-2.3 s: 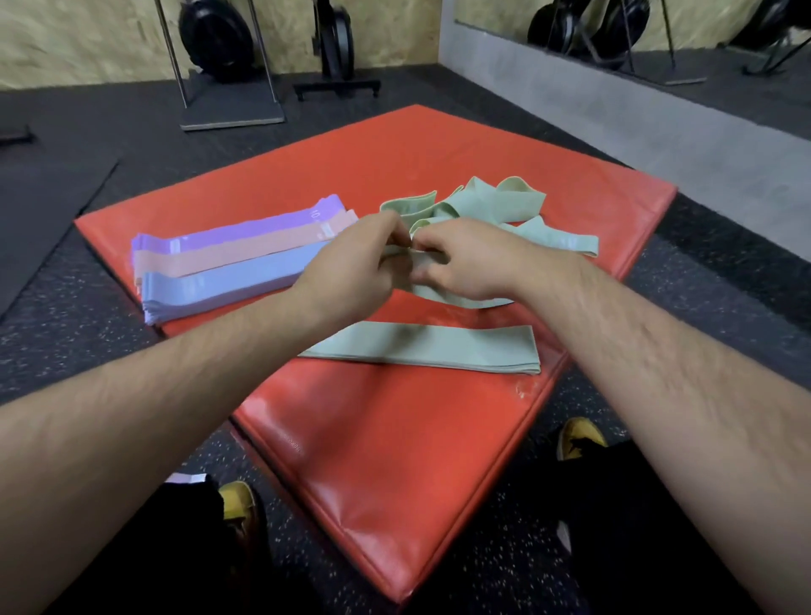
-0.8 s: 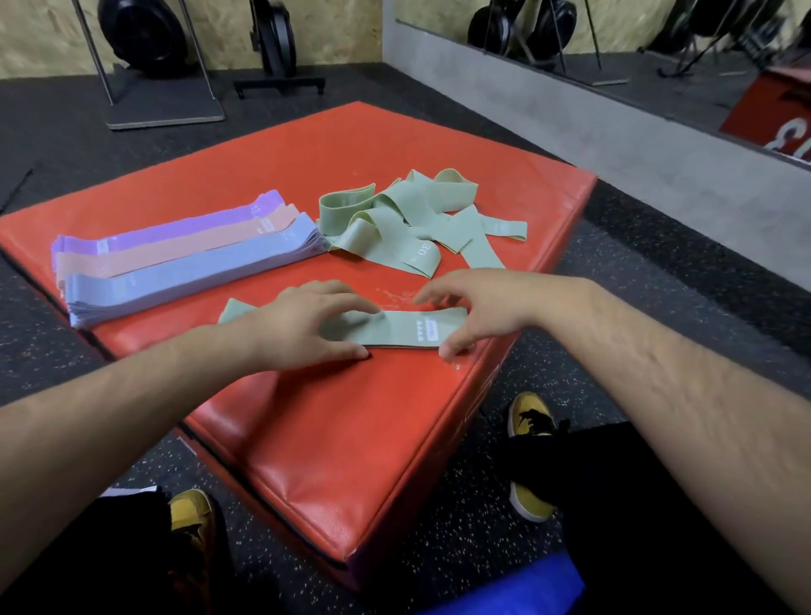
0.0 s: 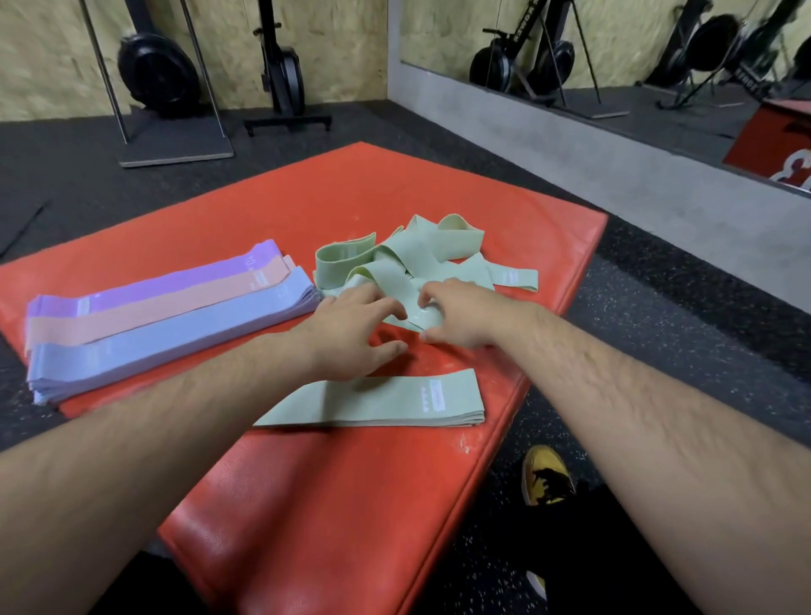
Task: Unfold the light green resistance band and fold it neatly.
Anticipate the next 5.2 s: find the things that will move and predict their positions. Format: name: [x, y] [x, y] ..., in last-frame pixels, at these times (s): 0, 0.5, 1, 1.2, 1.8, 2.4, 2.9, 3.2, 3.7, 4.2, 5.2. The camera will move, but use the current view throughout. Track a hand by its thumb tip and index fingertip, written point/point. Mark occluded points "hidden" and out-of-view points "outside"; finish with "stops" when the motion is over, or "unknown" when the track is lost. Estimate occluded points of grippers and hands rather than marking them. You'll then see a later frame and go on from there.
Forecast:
light green resistance band: [387, 279] [394, 298] [353, 311] [334, 320] [279, 312] [333, 297] [339, 387] [344, 394] [375, 399] [344, 400] [344, 400]
light green resistance band: hidden hidden hidden hidden hidden hidden [344, 261] [344, 261] [344, 261] [344, 261] [356, 277]
left hand: [402, 343]/[403, 316] [423, 328]/[411, 340] [358, 316]/[353, 303] [307, 327]/[321, 308] [215, 318]/[227, 286] [205, 291]/[196, 271] [232, 383]/[242, 368] [228, 386]/[257, 373] [353, 432]/[372, 385] [346, 318]/[347, 279] [342, 265]/[361, 229]
right hand: [418, 339]/[422, 304] [422, 316]/[424, 314] [376, 320]/[362, 320] [353, 304]/[345, 307] [312, 318]/[312, 308] [391, 307]/[406, 287] [432, 377]/[426, 362] [448, 359]/[429, 354] [421, 427]/[408, 384] [368, 315]/[364, 303] [385, 270]/[368, 254]

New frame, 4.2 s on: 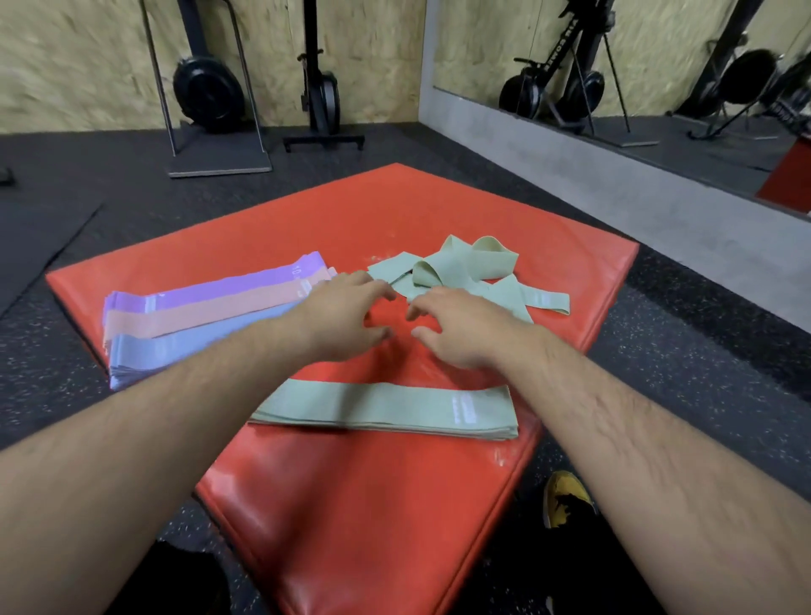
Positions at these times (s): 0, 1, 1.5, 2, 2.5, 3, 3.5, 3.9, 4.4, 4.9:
light green resistance band: [393, 268] [401, 292] [421, 272] [424, 270] [392, 368] [385, 401] [416, 400] [396, 407] stops
light green resistance band: [507, 295] [507, 295] [507, 295] [507, 295] [507, 295] [507, 295] [507, 295] [507, 295] [516, 304] [491, 326]
left hand: [390, 329]/[391, 293] [392, 280]/[411, 248] [430, 259]/[403, 222] [395, 295]/[389, 268] [304, 362]/[318, 357] [325, 394]/[327, 373] [399, 437]/[414, 389] [501, 383]/[490, 351] [525, 365]/[515, 340] [466, 301]/[471, 299]
right hand: [411, 328]/[406, 316] [430, 287]/[416, 271] [458, 267]/[437, 238] [453, 276]/[463, 253] [462, 356]/[462, 356] [445, 433]/[424, 369] [461, 437]/[437, 386] [512, 372]/[499, 347] [543, 338]/[542, 345] [472, 311]/[477, 297]

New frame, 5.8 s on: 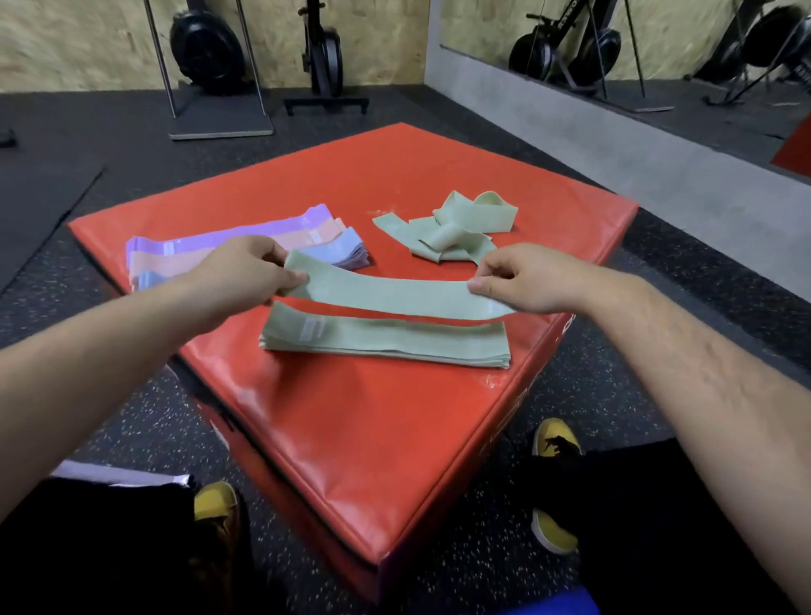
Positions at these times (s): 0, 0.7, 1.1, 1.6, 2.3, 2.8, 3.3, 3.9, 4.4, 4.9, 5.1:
light green resistance band: [395, 294] [398, 335] [408, 340] [397, 336] [397, 336] [397, 336] [397, 336] hidden hidden hidden hidden
light green resistance band: [446, 236] [446, 236] [446, 236] [437, 239] [432, 209] [430, 226] [401, 269] [393, 334] [410, 334] [425, 337] [399, 337]
left hand: [306, 277]/[295, 276] [354, 331]/[358, 304] [396, 363]/[412, 324] [439, 265]/[438, 233] [466, 254]/[440, 174] [387, 201]/[393, 201] [342, 246]/[335, 251] [333, 309]/[315, 304] [405, 362]/[408, 307] [420, 367]/[427, 311] [446, 312]/[437, 278]
right hand: [469, 283]/[485, 294] [448, 338]/[445, 315] [430, 368]/[421, 322] [447, 244]/[443, 240] [466, 203]/[437, 172] [449, 214]/[440, 207] [456, 251]/[466, 261] [428, 299]/[455, 309] [452, 356]/[443, 304] [451, 366]/[446, 309] [434, 290]/[435, 281]

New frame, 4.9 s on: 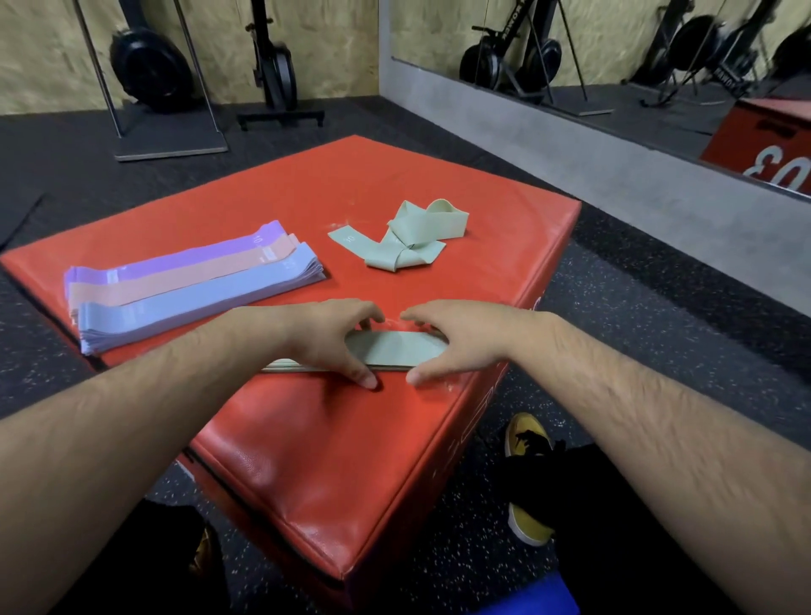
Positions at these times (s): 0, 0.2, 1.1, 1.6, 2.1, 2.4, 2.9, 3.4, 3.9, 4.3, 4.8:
light green resistance band: [383, 347] [356, 349] [356, 349] [356, 349] [356, 349] [356, 349] [356, 349] hidden hidden hidden hidden
light green resistance band: [403, 255] [403, 255] [393, 221] [408, 225] [390, 192] [368, 234] [351, 324] [367, 345] [361, 353] stops
light green resistance band: [362, 246] [362, 246] [404, 257] [414, 282] [394, 276] [394, 276] [394, 276] [394, 276] [394, 276] [425, 273] [386, 266]
left hand: [378, 377]/[383, 322] [400, 322]/[391, 289] [406, 238]/[378, 195] [396, 231]/[386, 232] [357, 182]/[360, 186] [357, 257]/[341, 224] [316, 351]/[309, 313] [342, 365]/[337, 327] [397, 318]/[384, 306] [435, 306]/[415, 282] [392, 302]/[387, 261]
right hand: [408, 374]/[402, 318] [387, 301]/[389, 291] [406, 211]/[399, 216] [435, 205]/[428, 211] [418, 207]/[412, 175] [409, 241]/[416, 223] [416, 340]/[413, 316] [420, 328]/[408, 322] [413, 313]/[411, 315] [434, 292]/[422, 280] [395, 307]/[377, 248]

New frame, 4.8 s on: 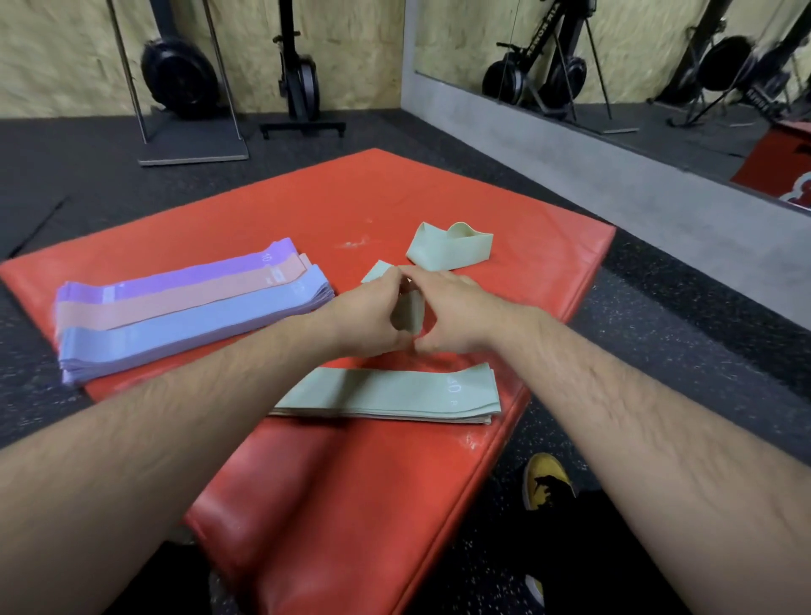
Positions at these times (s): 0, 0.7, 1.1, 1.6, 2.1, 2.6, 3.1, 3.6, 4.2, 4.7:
light green resistance band: [405, 304] [356, 369] [362, 403] [386, 399] [349, 393] [351, 396] [364, 392] stops
light green resistance band: [449, 247] [449, 247] [449, 247] [449, 247] [449, 247] [449, 247] [449, 247] [441, 242] [414, 266] [422, 263]
left hand: [409, 337]/[405, 290] [307, 376]/[318, 333] [317, 420]/[324, 370] [365, 426]/[381, 363] [300, 420]/[333, 366] [345, 416]/[357, 369] [397, 283]/[405, 243] [405, 284]/[407, 245] [417, 256]/[405, 247] [408, 190]/[421, 225]
right hand: [413, 344]/[395, 275] [446, 380]/[425, 336] [439, 419]/[425, 374] [425, 435]/[411, 369] [395, 433]/[395, 368] [361, 418]/[361, 374] [420, 268]/[416, 251] [410, 283]/[412, 267] [434, 240]/[428, 223] [444, 217]/[441, 194]

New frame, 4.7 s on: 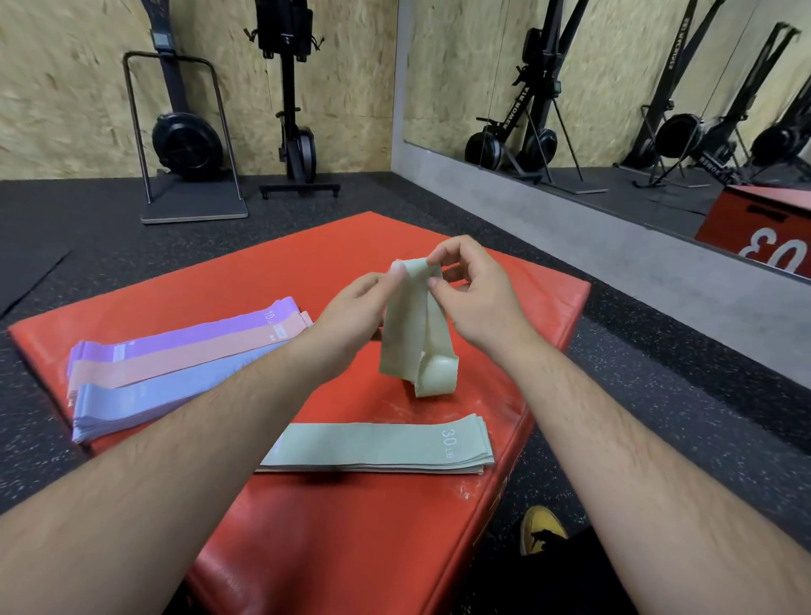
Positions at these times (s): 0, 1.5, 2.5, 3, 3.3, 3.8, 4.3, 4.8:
light green resistance band: [416, 323] [405, 346] [364, 329] [364, 430] [359, 435] [384, 435] [391, 434] [401, 435]
left hand: [404, 263]/[414, 290] [391, 286]/[396, 284] [262, 304]/[262, 281] [249, 413]/[258, 393] [247, 421]/[260, 409] [413, 475]/[415, 409] [408, 473]/[419, 438] [415, 448]/[417, 421]
right hand: [435, 284]/[431, 266] [411, 302]/[411, 275] [422, 350]/[431, 344] [445, 425]/[439, 416] [437, 438]/[434, 424] [445, 401]/[437, 398] [472, 446]/[475, 447] [454, 448]/[460, 447]

